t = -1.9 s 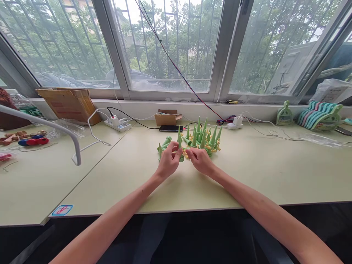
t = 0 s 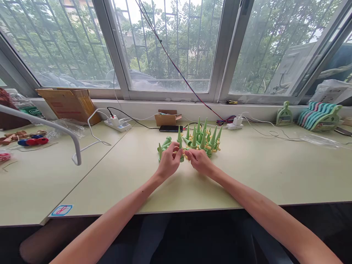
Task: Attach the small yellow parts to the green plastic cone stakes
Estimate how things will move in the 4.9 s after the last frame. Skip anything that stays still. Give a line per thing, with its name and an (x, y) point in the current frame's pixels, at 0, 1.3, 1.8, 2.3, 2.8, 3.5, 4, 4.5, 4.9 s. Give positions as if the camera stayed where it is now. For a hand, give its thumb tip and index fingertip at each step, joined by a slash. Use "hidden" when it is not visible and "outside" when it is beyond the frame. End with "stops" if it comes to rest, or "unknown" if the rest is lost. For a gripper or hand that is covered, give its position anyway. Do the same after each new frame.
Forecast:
small yellow plastic part: (185, 153) (184, 152) (183, 151) (184, 151) (186, 152) (184, 152) (184, 157) (184, 162) (183, 163)
right hand: (186, 151)/(191, 161) (186, 150)/(191, 161) (185, 154)/(187, 158) (186, 152)/(192, 160) (186, 149)/(193, 162) (184, 150)/(191, 163) (184, 152)/(190, 162) (181, 165)/(186, 164) (183, 165)/(187, 165)

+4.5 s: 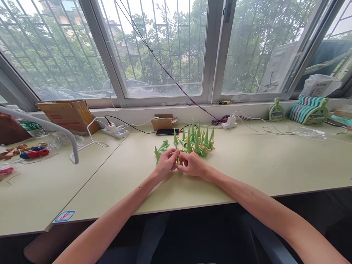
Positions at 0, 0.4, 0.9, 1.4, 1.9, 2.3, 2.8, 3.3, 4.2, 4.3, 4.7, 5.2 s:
green plastic cone stake: (178, 158) (177, 159) (177, 159) (177, 159) (178, 156) (178, 158) (178, 158) (174, 151) (175, 135) stops
left hand: (182, 150)/(179, 157) (182, 151)/(179, 158) (182, 152)/(179, 159) (182, 152)/(180, 159) (181, 151)/(178, 157) (182, 152)/(178, 159) (182, 152)/(176, 159) (178, 149)/(174, 155) (177, 137)/(176, 140) (177, 137)/(177, 140) (179, 138)/(177, 141) (181, 139)/(179, 136)
right hand: (178, 166)/(183, 165) (180, 167)/(184, 166) (181, 167)/(185, 166) (180, 167)/(183, 167) (179, 163)/(183, 166) (180, 163)/(183, 167) (180, 162)/(183, 168) (177, 163)/(183, 167) (177, 168)/(180, 172) stops

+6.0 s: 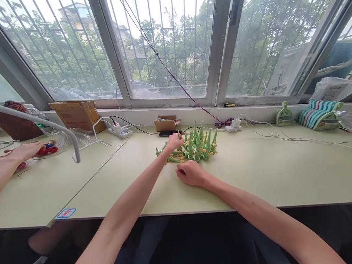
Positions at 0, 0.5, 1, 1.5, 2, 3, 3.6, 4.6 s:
green plastic cone stake: (157, 152) (157, 152) (157, 152) (157, 152) (157, 152) (157, 152) (164, 148) (173, 150)
left hand: (183, 141)/(183, 142) (184, 132)/(181, 130) (188, 130)/(188, 131) (187, 135)/(190, 134) (190, 133)/(190, 134) (158, 165)/(159, 161) (169, 156)/(168, 157) (179, 151)/(174, 155)
right hand: (179, 170)/(184, 176) (179, 171)/(186, 176) (181, 171)/(188, 177) (181, 172)/(188, 176) (181, 172)/(188, 177) (181, 169)/(184, 172) (186, 164)/(184, 157) (185, 164)/(185, 155)

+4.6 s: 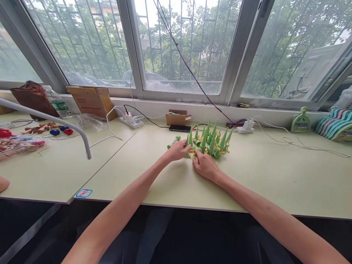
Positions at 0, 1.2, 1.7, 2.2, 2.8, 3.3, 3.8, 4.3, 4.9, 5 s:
green plastic cone stake: (187, 144) (180, 137) (176, 135) (176, 136) (177, 137) (177, 137) (187, 147) (193, 157) (198, 155) (199, 156)
left hand: (190, 146)/(184, 149) (185, 138)/(183, 143) (182, 135)/(180, 141) (182, 135)/(180, 142) (182, 136)/(181, 142) (183, 137)/(181, 142) (192, 145)/(186, 152) (197, 158)/(191, 164) (202, 157)/(195, 163) (203, 158)/(196, 164)
right hand: (194, 159)/(194, 151) (192, 157)/(193, 155) (192, 156)/(193, 156) (193, 156)/(192, 156) (193, 156)/(193, 155) (193, 154)/(192, 153) (195, 154)/(195, 153) (198, 160)/(197, 161) (203, 158)/(201, 162) (202, 158)/(201, 162)

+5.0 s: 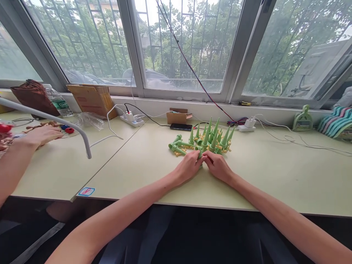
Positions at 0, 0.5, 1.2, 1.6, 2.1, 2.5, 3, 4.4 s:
left hand: (204, 156)/(197, 162) (202, 154)/(198, 159) (200, 146)/(191, 153) (198, 145)/(197, 148) (200, 149)/(196, 154) (201, 156)/(198, 160) (204, 165)/(204, 167) (199, 155)/(196, 156)

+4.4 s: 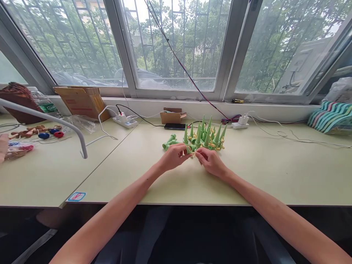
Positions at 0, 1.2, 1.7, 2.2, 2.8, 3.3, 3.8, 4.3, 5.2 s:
green plastic cone stake: (189, 150) (191, 154) (191, 153) (192, 154) (198, 165) (199, 167) (193, 154) stops
left hand: (192, 155)/(190, 156) (193, 157)/(186, 160) (193, 158)/(188, 161) (193, 159)/(188, 161) (195, 168)/(195, 170) (195, 169)/(196, 170) (198, 152)/(191, 158) (197, 150)/(191, 157) (198, 152)/(195, 158)
right hand: (196, 153)/(196, 158) (196, 158)/(201, 164) (196, 159)/(204, 165) (197, 157)/(203, 164) (197, 156)/(203, 164) (196, 155)/(205, 165) (198, 151)/(204, 160) (198, 153)/(199, 159) (198, 155)/(202, 162)

